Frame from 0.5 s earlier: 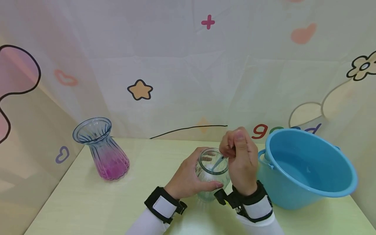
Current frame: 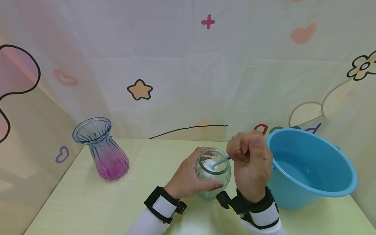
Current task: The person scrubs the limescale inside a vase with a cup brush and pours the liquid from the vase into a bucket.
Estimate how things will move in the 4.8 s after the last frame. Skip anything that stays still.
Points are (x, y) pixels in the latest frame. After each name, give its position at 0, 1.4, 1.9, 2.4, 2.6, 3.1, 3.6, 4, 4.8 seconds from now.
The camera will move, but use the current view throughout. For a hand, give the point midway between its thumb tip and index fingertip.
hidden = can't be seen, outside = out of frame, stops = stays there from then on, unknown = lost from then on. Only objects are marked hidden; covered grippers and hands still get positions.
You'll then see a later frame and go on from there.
sponge cup brush with blue handle: (225, 160) (215, 162) (222, 161) (228, 160) (228, 160) (221, 164) (214, 165) (214, 165) (227, 162)
right hand: (246, 144) (221, 141) (237, 141) (254, 142) (253, 142) (234, 143) (218, 145) (219, 146) (249, 145)

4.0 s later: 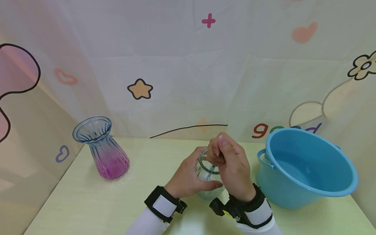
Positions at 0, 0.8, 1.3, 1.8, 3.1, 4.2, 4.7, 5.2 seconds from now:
sponge cup brush with blue handle: (214, 164) (228, 161) (222, 162) (219, 163) (229, 161) (223, 160) (223, 159) (228, 158)
right hand: (219, 145) (250, 145) (235, 142) (225, 141) (241, 141) (226, 139) (231, 139) (242, 145)

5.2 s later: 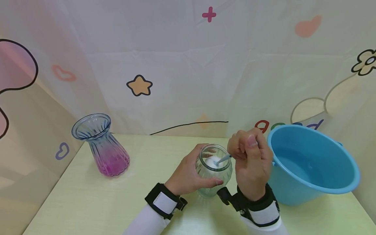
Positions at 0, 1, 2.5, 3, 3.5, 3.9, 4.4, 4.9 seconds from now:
sponge cup brush with blue handle: (229, 156) (220, 156) (227, 153) (218, 157) (215, 159) (215, 159) (226, 155) (237, 156)
right hand: (243, 142) (226, 135) (242, 133) (227, 135) (218, 138) (219, 139) (238, 137) (266, 144)

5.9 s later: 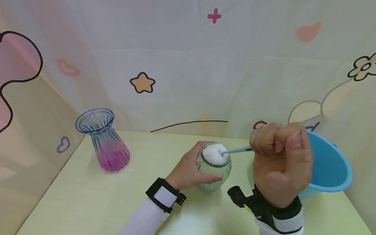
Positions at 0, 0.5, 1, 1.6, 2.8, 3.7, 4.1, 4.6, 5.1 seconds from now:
sponge cup brush with blue handle: (247, 149) (261, 151) (275, 153) (283, 149) (248, 175) (237, 194) (240, 191) (243, 189) (248, 191)
right hand: (280, 143) (308, 148) (346, 159) (356, 174) (251, 190) (231, 226) (231, 225) (235, 224) (235, 223)

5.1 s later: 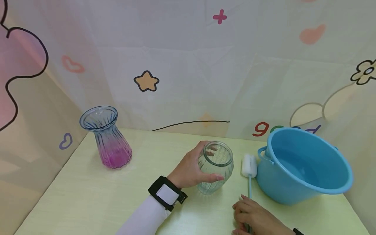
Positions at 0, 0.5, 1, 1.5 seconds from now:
right hand: (236, 222) (229, 209) (222, 166) (211, 166)

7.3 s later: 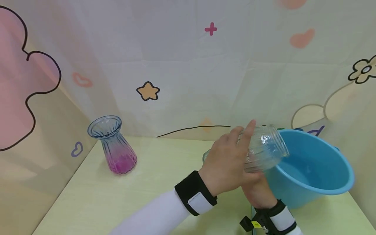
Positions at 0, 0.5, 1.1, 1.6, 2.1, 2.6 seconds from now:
clear ribbed glass vase: (249, 152) (227, 159) (206, 172) (190, 173) (167, 172) (156, 168)
left hand: (255, 148) (227, 153) (208, 167) (194, 168) (173, 168) (162, 162)

